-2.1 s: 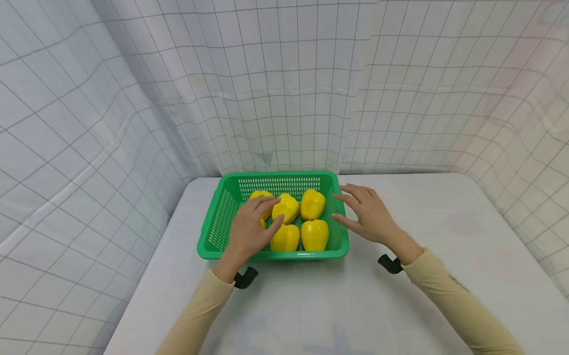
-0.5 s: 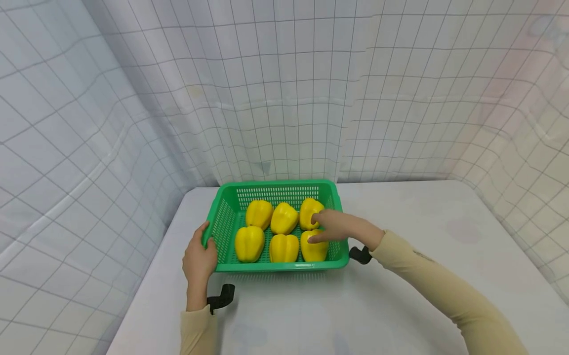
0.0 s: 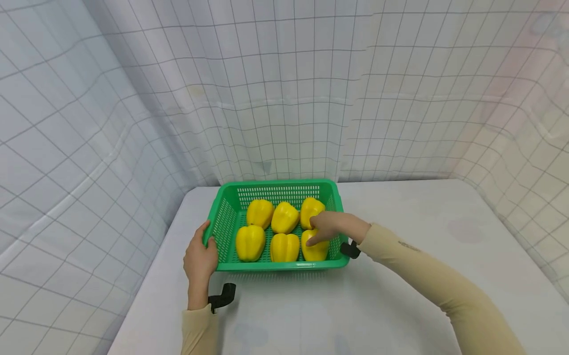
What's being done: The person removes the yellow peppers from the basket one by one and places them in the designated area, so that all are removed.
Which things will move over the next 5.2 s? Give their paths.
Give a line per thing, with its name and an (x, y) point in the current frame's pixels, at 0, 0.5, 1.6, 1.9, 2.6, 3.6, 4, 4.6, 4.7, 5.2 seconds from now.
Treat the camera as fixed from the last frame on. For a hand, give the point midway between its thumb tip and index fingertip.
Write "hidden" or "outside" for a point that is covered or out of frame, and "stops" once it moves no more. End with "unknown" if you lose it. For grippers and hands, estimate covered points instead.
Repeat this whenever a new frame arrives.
yellow bell pepper: (315, 247) (315, 247) (314, 245) (313, 244) (314, 242) (312, 234) (312, 229) (313, 223) (314, 222) (321, 221)
right hand: (302, 237) (299, 239) (295, 234) (294, 235) (296, 234) (297, 226) (296, 221) (301, 214) (302, 213) (312, 212)

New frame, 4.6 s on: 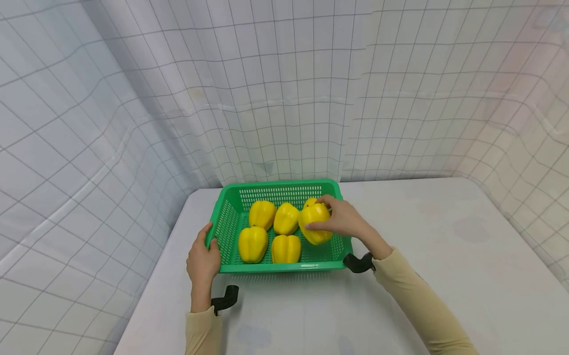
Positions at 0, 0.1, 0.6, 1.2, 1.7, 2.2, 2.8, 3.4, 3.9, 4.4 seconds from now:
yellow bell pepper: (316, 224) (317, 223) (323, 221) (330, 217) (344, 209) (359, 206) (365, 205) (368, 208) stops
right hand: (303, 215) (304, 213) (314, 213) (321, 210) (339, 200) (353, 197) (358, 196) (360, 199) stops

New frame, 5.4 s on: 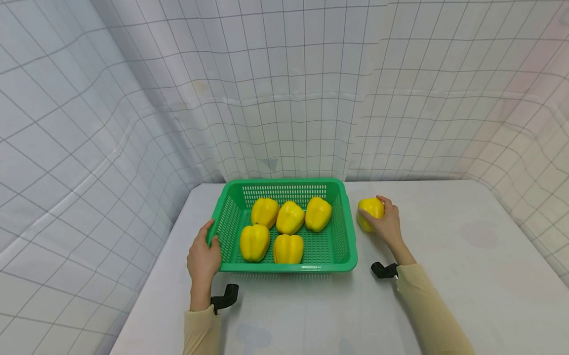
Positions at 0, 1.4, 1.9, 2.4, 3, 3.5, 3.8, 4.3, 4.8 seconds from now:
right hand: (360, 203) (363, 202) (372, 194) (364, 191) (342, 194) (317, 205) (311, 206) (307, 207) (305, 206)

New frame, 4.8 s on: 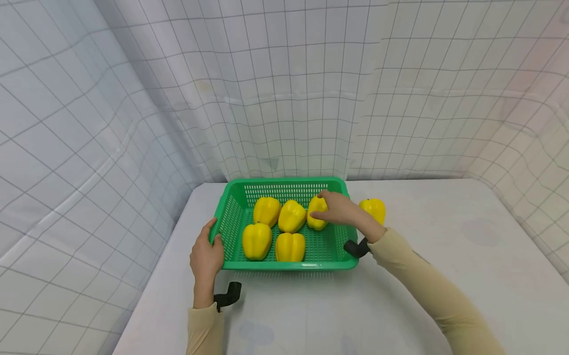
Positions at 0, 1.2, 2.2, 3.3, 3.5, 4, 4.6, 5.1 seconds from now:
right hand: (306, 204) (304, 203) (303, 208) (298, 214) (299, 212) (301, 211) (303, 204) (304, 197)

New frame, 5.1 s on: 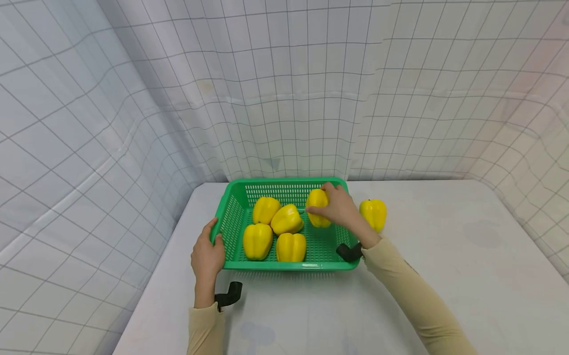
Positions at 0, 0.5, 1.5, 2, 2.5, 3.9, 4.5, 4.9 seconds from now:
yellow bell pepper: (319, 208) (323, 203) (338, 196) (353, 191) (376, 189) (403, 204) (399, 212) (398, 213)
right hand: (305, 197) (308, 195) (325, 187) (342, 182) (364, 180) (391, 195) (388, 202) (389, 203)

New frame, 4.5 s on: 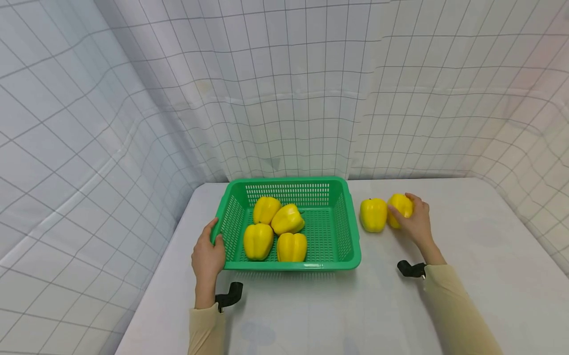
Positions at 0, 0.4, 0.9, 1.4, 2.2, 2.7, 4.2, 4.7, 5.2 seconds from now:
right hand: (389, 201) (390, 202) (391, 203) (393, 201) (378, 191) (332, 198) (277, 237) stops

